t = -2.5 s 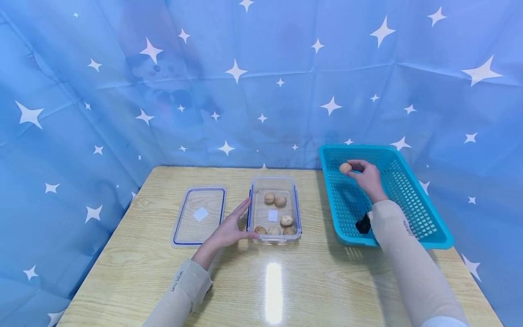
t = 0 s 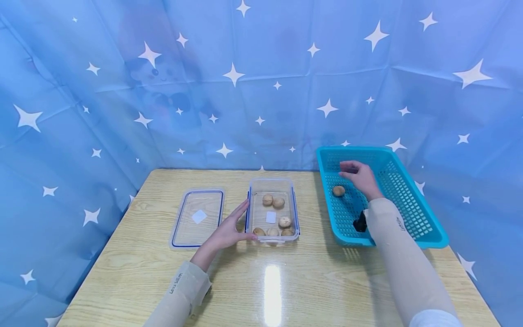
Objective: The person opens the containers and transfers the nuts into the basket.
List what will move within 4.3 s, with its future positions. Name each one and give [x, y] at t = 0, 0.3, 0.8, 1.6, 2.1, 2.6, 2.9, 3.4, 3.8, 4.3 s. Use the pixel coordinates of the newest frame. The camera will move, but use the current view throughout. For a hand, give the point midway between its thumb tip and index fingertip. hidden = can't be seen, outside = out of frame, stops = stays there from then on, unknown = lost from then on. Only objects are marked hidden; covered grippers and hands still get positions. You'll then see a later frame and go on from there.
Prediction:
right hand: [347, 168] [344, 165] [337, 161] [318, 164] [310, 166] [299, 171] [292, 178] [278, 192] [270, 205] [266, 219]

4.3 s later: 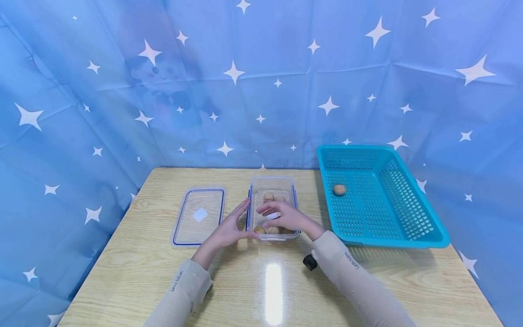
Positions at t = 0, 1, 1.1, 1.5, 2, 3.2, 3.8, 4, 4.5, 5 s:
brown walnut: [260, 231] [259, 231] [259, 231] [259, 231] [258, 231] [260, 216] [268, 195] [271, 188] [284, 174] [301, 162]
right hand: [266, 217] [263, 230] [263, 231] [263, 231] [264, 230] [265, 214] [273, 194] [277, 186] [291, 172] [309, 160]

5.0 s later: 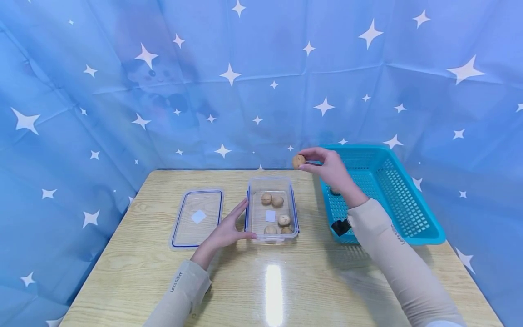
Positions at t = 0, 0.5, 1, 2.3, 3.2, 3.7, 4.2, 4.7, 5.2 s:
brown walnut: [298, 162] [319, 156] [334, 154] [350, 171] [346, 185] stops
right hand: [306, 159] [326, 152] [342, 151] [358, 169] [356, 182] [360, 177] [358, 170] [348, 163] [334, 159]

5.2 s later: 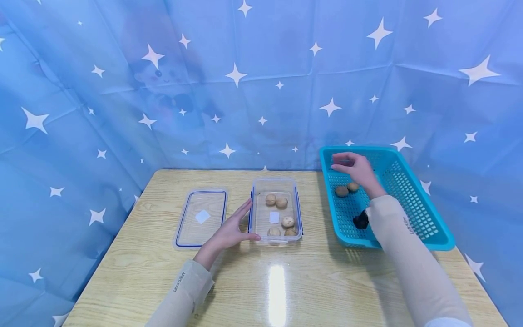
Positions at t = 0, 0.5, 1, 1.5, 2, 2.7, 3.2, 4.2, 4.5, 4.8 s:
pale walnut: [274, 233] [274, 233] [274, 233] [274, 233] [274, 233] [274, 233] [274, 233] [261, 230] stops
right hand: [340, 161] [327, 159] [312, 165] [299, 176] [286, 192] [276, 215] [271, 230] [267, 229] stops

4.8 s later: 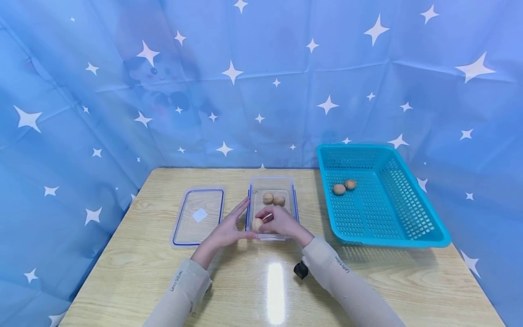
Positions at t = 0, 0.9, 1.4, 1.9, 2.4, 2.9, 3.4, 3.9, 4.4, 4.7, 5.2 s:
pale walnut: [257, 224] [261, 201] [274, 176] [309, 145] [330, 143] [341, 155] [346, 164] [346, 172] [330, 173] stops
right hand: [264, 224] [268, 199] [283, 174] [320, 142] [342, 140] [353, 150] [357, 161] [357, 171] [356, 169] [356, 159] [350, 151]

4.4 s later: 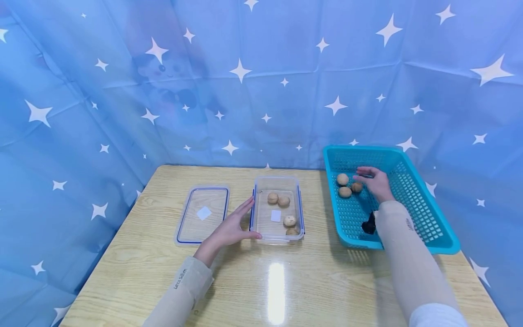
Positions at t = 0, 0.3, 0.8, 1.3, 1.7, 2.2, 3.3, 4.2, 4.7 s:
tan walnut: [273, 198] [273, 198] [273, 198] [273, 198] [273, 198] [273, 198] [273, 197] [264, 197] [263, 211]
right hand: [363, 172] [364, 161] [358, 153] [344, 144] [330, 142] [302, 152] [277, 192] [271, 200] [266, 206]

